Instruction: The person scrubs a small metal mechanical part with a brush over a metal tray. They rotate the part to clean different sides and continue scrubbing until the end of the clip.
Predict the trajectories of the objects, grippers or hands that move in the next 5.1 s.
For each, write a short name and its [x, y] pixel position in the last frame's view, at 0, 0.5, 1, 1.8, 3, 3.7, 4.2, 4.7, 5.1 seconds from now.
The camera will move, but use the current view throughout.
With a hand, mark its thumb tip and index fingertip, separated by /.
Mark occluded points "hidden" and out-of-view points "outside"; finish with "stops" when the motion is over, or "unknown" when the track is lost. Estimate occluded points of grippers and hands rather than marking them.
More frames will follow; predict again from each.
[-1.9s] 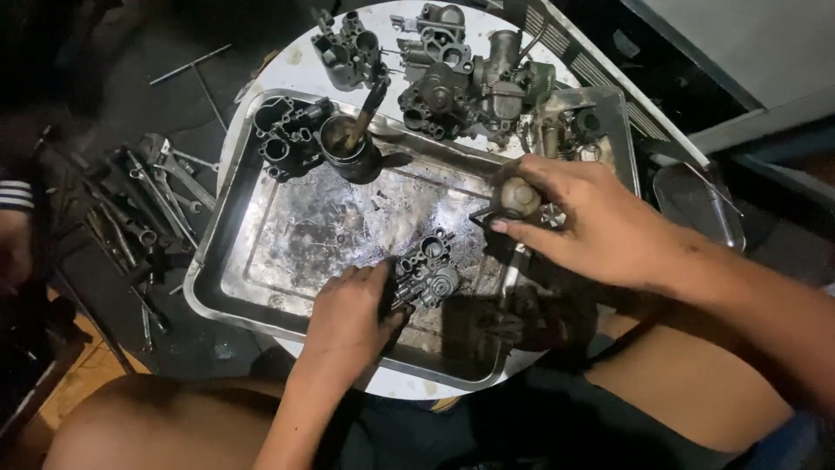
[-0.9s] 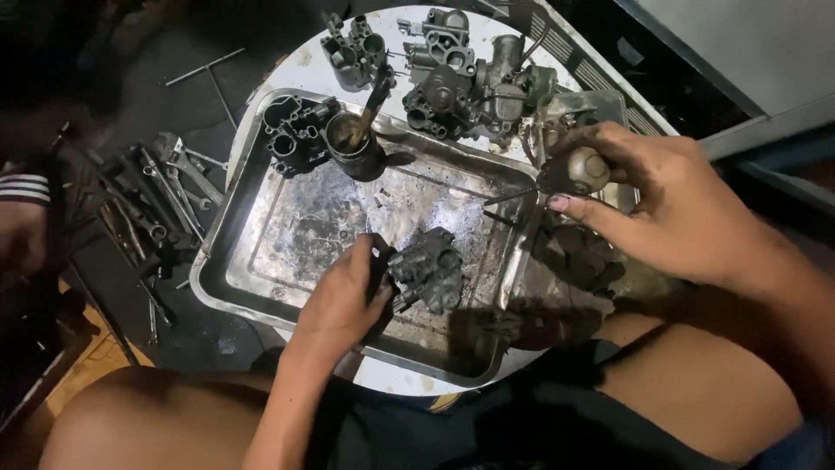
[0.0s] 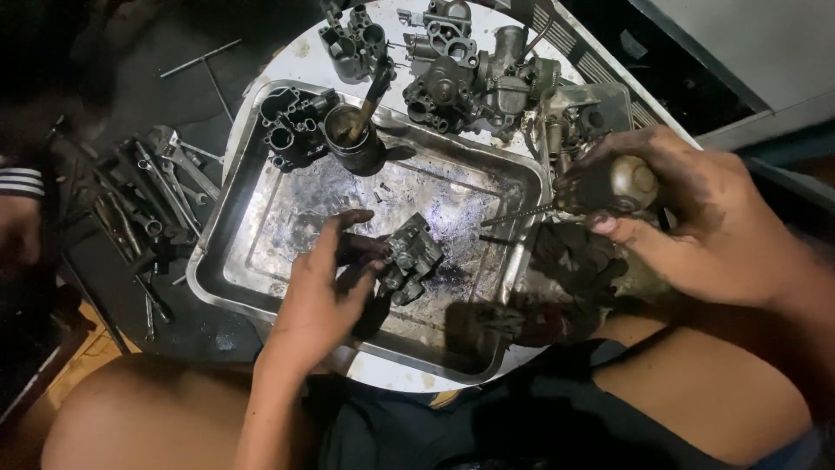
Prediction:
small grey carburetor body: [411, 258] [406, 251] [417, 247] [420, 241] [416, 242] [424, 207] [429, 199] stops
large screwdriver with rounded handle: [568, 200] [509, 243] [518, 256] [506, 307] [494, 321] [465, 257] [460, 252] [458, 253] [467, 256]
left hand: [370, 281]/[360, 223] [403, 270]/[393, 243] [429, 267]/[420, 246] [429, 265]/[424, 253] [425, 265]/[426, 253] [424, 236]/[432, 199] [419, 221]/[433, 203] [419, 217]/[436, 205] [435, 221]/[441, 210]
right hand: [598, 226]/[590, 165] [548, 278]/[601, 207] [560, 292]/[569, 223] [565, 369]/[559, 300] [561, 361]/[557, 334] [442, 289]/[465, 244] [467, 291]/[451, 232] [421, 270]/[469, 242] [439, 285]/[480, 261]

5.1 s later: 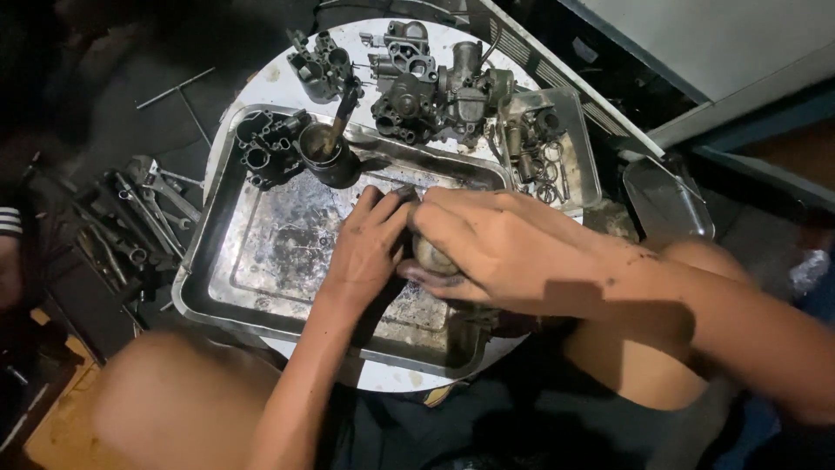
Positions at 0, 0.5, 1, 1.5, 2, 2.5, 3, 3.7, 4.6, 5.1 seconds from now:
small grey carburetor body: [406, 202] [398, 197] [400, 201] [404, 200] [402, 201] [403, 219] [394, 214] [386, 252] stops
large screwdriver with rounded handle: [431, 249] [421, 271] [411, 257] [419, 260] [428, 263] [443, 223] [468, 179] [480, 190] [421, 184] [421, 184]
carburetor cover with orange float: hidden hidden hidden hidden hidden hidden hidden [415, 285] [401, 278] [425, 235]
left hand: [409, 224]/[413, 214] [396, 230]/[411, 225] [416, 221]/[415, 205] [407, 217]/[414, 204] [416, 215]/[413, 201] [430, 235]/[381, 193] [407, 240]/[374, 193] [407, 267]/[359, 238] [371, 249]/[361, 245] [367, 245]/[360, 244]
right hand: [409, 278]/[442, 252] [454, 248]/[430, 266] [428, 238]/[438, 247] [476, 250]/[461, 266] [443, 244]/[455, 261] [442, 257]/[469, 232] [487, 207]/[508, 171] [500, 240]/[506, 186] [431, 281]/[410, 264] [434, 251]/[426, 216]

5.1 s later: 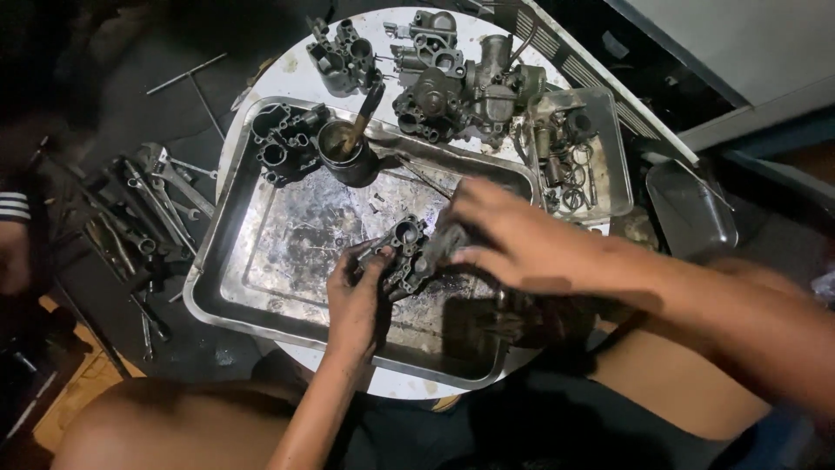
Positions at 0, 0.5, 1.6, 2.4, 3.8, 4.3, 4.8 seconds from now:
small grey carburetor body: [397, 257] [409, 262] [399, 268] [398, 276] [407, 278] [408, 275] [415, 273]
carburetor cover with orange float: [446, 243] [470, 228] [424, 208] stops
yellow brush with black-tipped handle: [360, 123] [360, 123] [360, 123] [351, 114] [448, 264] [443, 282] [456, 289]
left hand: [384, 249]/[375, 247] [409, 268]/[391, 260] [379, 285]/[355, 255] [409, 328]/[366, 249] [416, 316]/[388, 244] [410, 312]/[388, 239] [403, 318]/[399, 247]
right hand: [457, 262]/[449, 223] [477, 207]/[469, 200] [466, 199]/[458, 182] [329, 130]/[343, 126] [438, 267]/[454, 279] [438, 306]/[426, 280] [458, 303]/[418, 284]

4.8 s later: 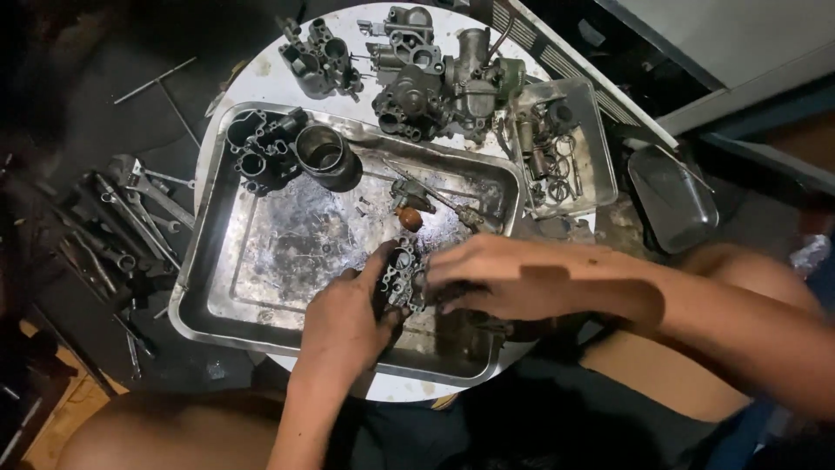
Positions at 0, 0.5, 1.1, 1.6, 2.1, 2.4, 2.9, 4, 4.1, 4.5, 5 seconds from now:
yellow brush with black-tipped handle: [446, 290] [447, 294] [443, 310] [449, 287] [461, 251] [456, 249] [446, 246] [444, 296] [452, 287] [461, 282] [478, 271]
left hand: [395, 322]/[387, 250] [393, 325]/[379, 278] [394, 324]/[381, 281] [392, 323]/[378, 282] [399, 325]/[376, 284] [398, 330]/[370, 283] [397, 329]/[377, 290] [398, 325]/[375, 284] [399, 326]/[377, 286] [395, 328]/[373, 283] [402, 324]/[371, 271]
right hand: [450, 304]/[408, 287] [459, 306]/[420, 295] [466, 316]/[429, 311] [470, 286]/[429, 285] [462, 273]/[460, 267] [457, 257]/[457, 259] [438, 267]/[430, 250] [469, 303]/[429, 296] [481, 289]/[426, 290] [483, 292]/[447, 277] [491, 295]/[474, 233]

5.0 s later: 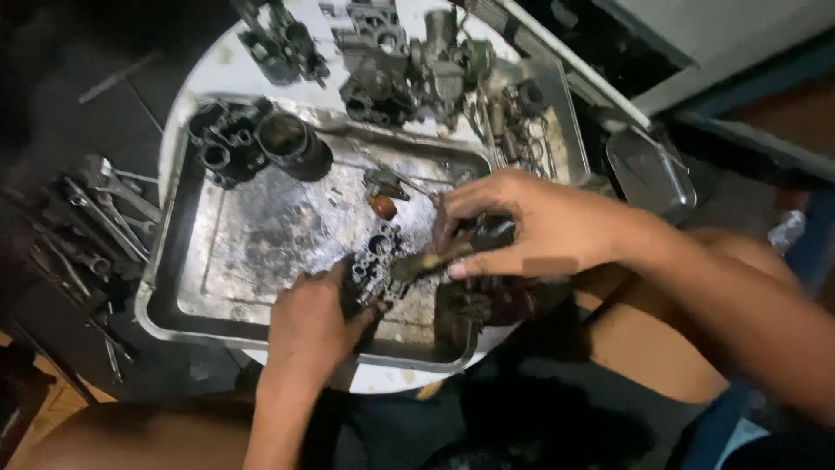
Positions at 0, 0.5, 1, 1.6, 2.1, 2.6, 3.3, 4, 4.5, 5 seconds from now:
yellow brush with black-tipped handle: [446, 253] [437, 242] [429, 247] [434, 295] [442, 287] [434, 233] [436, 216] [432, 233] [439, 267] [441, 245]
left hand: [376, 313]/[344, 260] [376, 308]/[344, 276] [363, 305]/[333, 258] [370, 318]/[349, 262] [370, 296]/[354, 263] [372, 298]/[350, 264] [369, 315]/[344, 272] [371, 307]/[344, 273] stops
right hand: [454, 275]/[440, 215] [443, 251]/[436, 248] [440, 255]/[436, 251] [443, 325]/[433, 311] [452, 313]/[441, 297] [447, 251]/[432, 233] [444, 199]/[457, 179] [440, 232]/[434, 240] [442, 271]/[431, 266] [450, 250]/[436, 230]

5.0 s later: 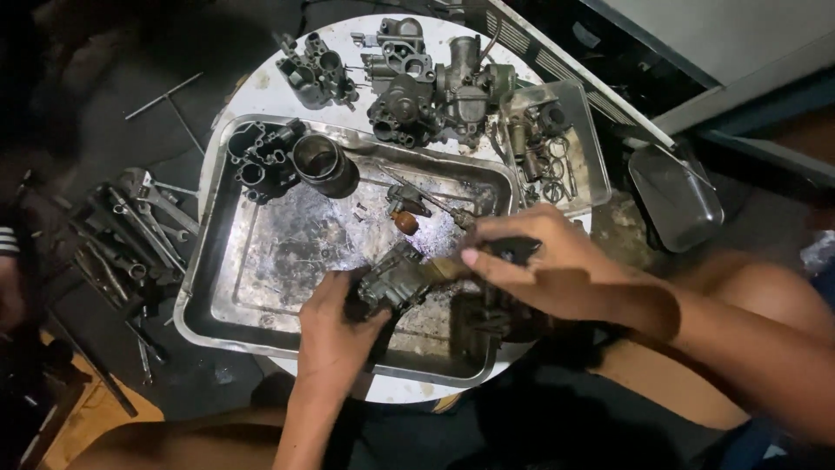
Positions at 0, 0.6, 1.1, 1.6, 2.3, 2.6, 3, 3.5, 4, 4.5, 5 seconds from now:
small grey carburetor body: [393, 279] [398, 282] [394, 283] [388, 283] [383, 283] [393, 293] [399, 296] [405, 297] [405, 296] [401, 298] [395, 298]
yellow brush with black-tipped handle: [463, 262] [464, 264] [472, 243] [451, 247] [449, 242] [467, 257] [476, 228] [467, 225] [474, 257] [467, 252] [451, 227]
left hand: [388, 319]/[367, 282] [388, 315]/[370, 281] [385, 314]/[367, 279] [383, 315]/[358, 282] [373, 307]/[351, 274] [389, 323]/[380, 279] [383, 320]/[380, 282] [384, 320]/[388, 280] [380, 315]/[381, 273] [368, 302]/[374, 279] [357, 296]/[364, 274]
right hand: [472, 268]/[458, 248] [457, 265]/[456, 244] [472, 240]/[464, 243] [460, 254]/[453, 242] [469, 250]/[467, 237] [459, 261]/[459, 244] [484, 204]/[480, 221] [471, 202]/[465, 213] [486, 257]/[476, 252] [466, 266]/[452, 258] [456, 207]/[464, 201]

